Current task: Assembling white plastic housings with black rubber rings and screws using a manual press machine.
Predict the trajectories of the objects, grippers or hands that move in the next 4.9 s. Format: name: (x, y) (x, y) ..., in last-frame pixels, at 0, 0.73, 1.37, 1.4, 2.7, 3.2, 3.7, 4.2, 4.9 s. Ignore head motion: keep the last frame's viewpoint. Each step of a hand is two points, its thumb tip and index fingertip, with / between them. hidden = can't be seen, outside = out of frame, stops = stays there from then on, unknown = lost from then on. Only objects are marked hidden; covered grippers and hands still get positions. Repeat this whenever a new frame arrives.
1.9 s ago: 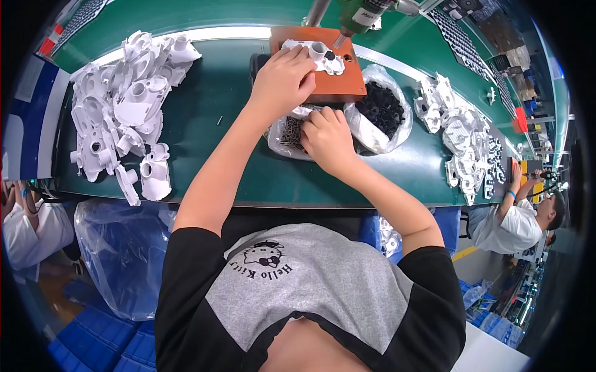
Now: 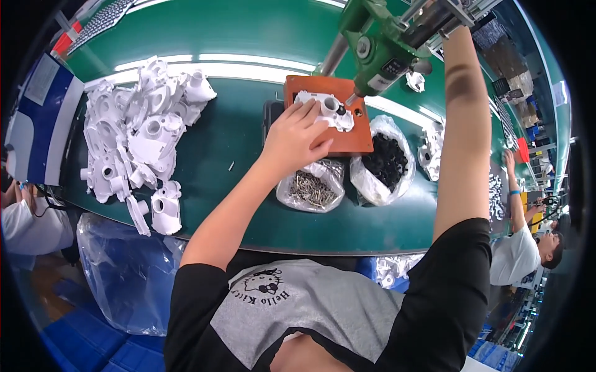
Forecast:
white plastic housing assembly: (328, 110) (333, 116) (320, 120) (325, 121) (313, 81) stops
white plastic housing with socket: (166, 208) (166, 208) (166, 208) (166, 208) (166, 208) (168, 200) (312, 215) (330, 218) (325, 212)
white plastic cover plate: hidden hidden hidden hidden (429, 152) (409, 175) (336, 218) (339, 216) (334, 211)
metal press lever with red knob: (438, 42) (422, 125) (423, 29) stops
left hand: (309, 138)/(303, 123) (307, 135)/(305, 119) (290, 113)/(289, 77) (286, 113)/(291, 81) (172, 198)/(161, 175) (163, 201)/(165, 184) (319, 216)/(328, 188) (323, 210)/(316, 212) (318, 204)/(313, 214)
right hand: (419, 5)/(411, 4) (446, 226)/(428, 225) (412, 99)/(410, 89) (411, 121)/(413, 112) (424, 169)/(436, 165) (416, 194)/(421, 176) (338, 240)/(349, 231) (335, 244)/(345, 221) (330, 226)/(339, 199)

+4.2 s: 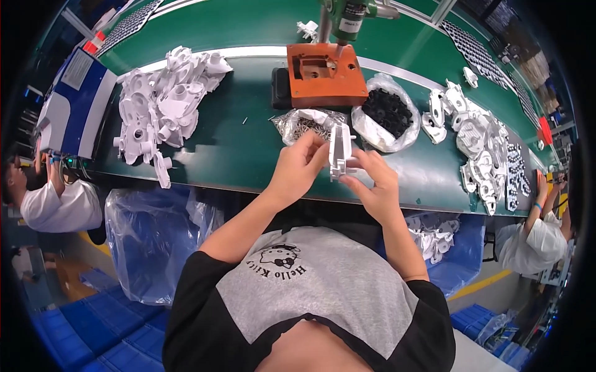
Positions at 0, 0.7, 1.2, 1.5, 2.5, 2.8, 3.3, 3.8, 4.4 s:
white plastic housing with socket: (334, 152) (334, 155) (356, 157) (326, 68) (326, 66) (322, 64) (322, 65) stops
white plastic cover plate: (344, 151) (343, 156) (358, 167) hidden hidden hidden hidden hidden hidden
black rubber ring: hidden hidden hidden (401, 109) (353, 67) (338, 68) (334, 65) stops
small metal screw: hidden hidden hidden hidden hidden hidden hidden (328, 142) (349, 63)
left hand: (328, 145)/(323, 151) (328, 149)/(324, 161) (333, 166)/(343, 148) (316, 84)/(315, 72) (328, 92)/(324, 74) stops
right hand: (341, 180)/(347, 151) (338, 168)/(347, 143) (368, 146)/(351, 155) (397, 112)/(397, 104) (358, 66)/(358, 64) (339, 66)/(343, 65) (340, 78)/(348, 69) (332, 142)/(332, 139) (350, 61)/(349, 58)

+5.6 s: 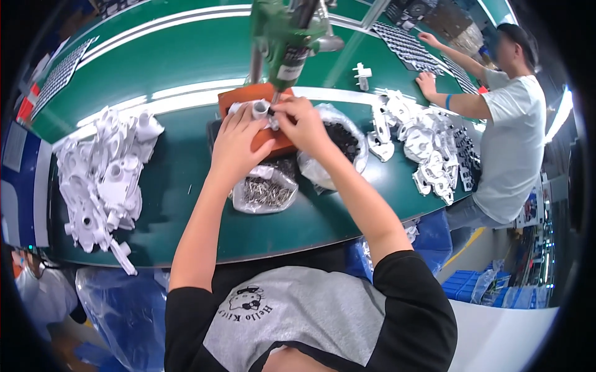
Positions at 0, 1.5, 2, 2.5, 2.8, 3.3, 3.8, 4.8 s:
white plastic housing with socket: (260, 113) (260, 111) (269, 113) (266, 114) (272, 114) (265, 107) (243, 114) (226, 66)
metal press lever with red knob: (326, 20) (378, 88) (413, 77) (372, 98) (419, 46) (331, 18) stops
left hand: (269, 141)/(263, 120) (268, 142)/(260, 121) (271, 137)/(249, 104) (263, 124)/(252, 97) (263, 113)/(254, 94) (262, 112)/(256, 76) (251, 114)/(243, 89) (192, 110)/(186, 96)
right hand: (279, 116)/(276, 108) (427, 138)/(420, 149) (472, 133)/(452, 142) (406, 183)/(402, 189) (449, 80)/(459, 39) (381, 68)/(368, 62) (363, 203)/(360, 200) (372, 153)/(383, 143)

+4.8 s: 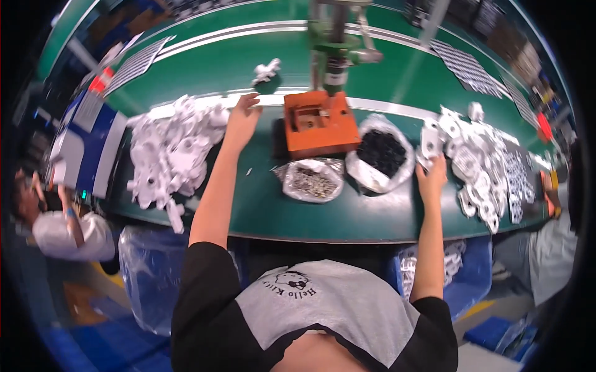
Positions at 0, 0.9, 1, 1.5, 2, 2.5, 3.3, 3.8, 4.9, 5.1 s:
white plastic housing with socket: (218, 116) (250, 141) (300, 161) (322, 181) (324, 186) (326, 172) (320, 113) stops
white plastic cover plate: (430, 142) (413, 169) (358, 169) (336, 188) (334, 192) (336, 173) hidden hidden hidden hidden
black rubber ring: hidden hidden hidden hidden hidden hidden hidden (376, 128) (320, 113) (320, 113)
left hand: (253, 110)/(248, 98) (239, 142)/(235, 131) (283, 164)/(283, 148) (318, 182)/(318, 164) (323, 186)/(321, 169) (323, 192)/(313, 168) (313, 125)/(315, 117) (313, 124)/(311, 120) (320, 148)/(315, 121) (321, 149)/(316, 122)
right hand: (417, 165)/(429, 156) (409, 181)/(421, 151) (360, 191)/(369, 152) (330, 204)/(338, 165) (327, 207)/(337, 170) (317, 195)/(345, 145) (371, 150)/(374, 146) (380, 128)/(376, 120) (306, 183)/(304, 176) (300, 185)/(299, 179)

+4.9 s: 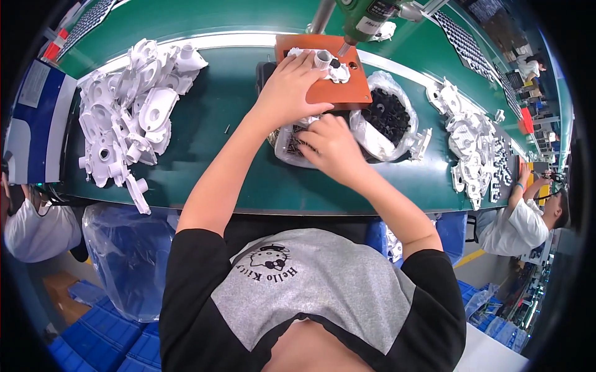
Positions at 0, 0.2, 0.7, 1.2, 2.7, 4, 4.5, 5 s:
white plastic housing with socket: (326, 65) (329, 65) (327, 64) (325, 63) (325, 63) (328, 60) (350, 58) (300, 11)
metal press lever with red knob: outside outside outside outside hidden (470, 29) (514, 49) outside
small metal screw: hidden hidden (357, 98) (341, 59) (336, 61) hidden hidden hidden
right hand: (306, 145)/(305, 137) (297, 146)/(297, 138) (359, 101)/(358, 90) (345, 58)/(346, 53) (340, 68)/(339, 58) unknown

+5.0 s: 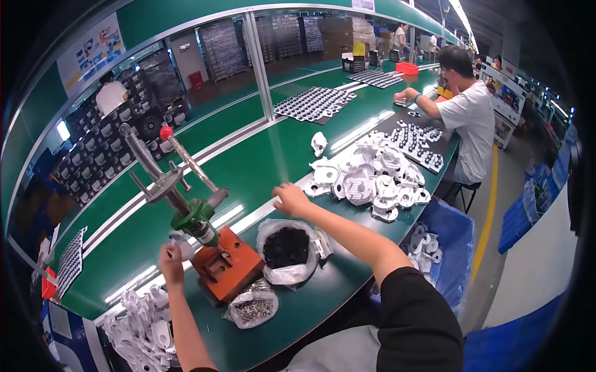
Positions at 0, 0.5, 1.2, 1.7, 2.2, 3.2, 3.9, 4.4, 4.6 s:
white plastic housing with socket: (181, 246) hidden hidden (180, 227) (180, 227) (180, 227) (180, 227) hidden hidden
white plastic housing with socket: hidden hidden (147, 314) (202, 327) (246, 322) (264, 308) (226, 254) (222, 256) (221, 259)
white plastic cover plate: hidden (317, 189) (320, 200) (329, 211) (269, 299) (270, 306) hidden hidden hidden
left hand: (179, 247)/(176, 247) (172, 320)/(151, 308) (158, 317)/(135, 312) (179, 325)/(200, 309) (222, 320)/(231, 303) (278, 323)/(268, 317) (225, 268)/(217, 260) (237, 271)/(222, 265) (237, 272)/(222, 267)
right hand: (273, 203)/(275, 193) (304, 215)/(301, 198) (317, 223)/(315, 205) (331, 220)/(327, 204) (284, 315)/(254, 277) (274, 318)/(261, 286) (282, 241)/(282, 239) (234, 239)/(232, 234) (229, 246)/(228, 241)

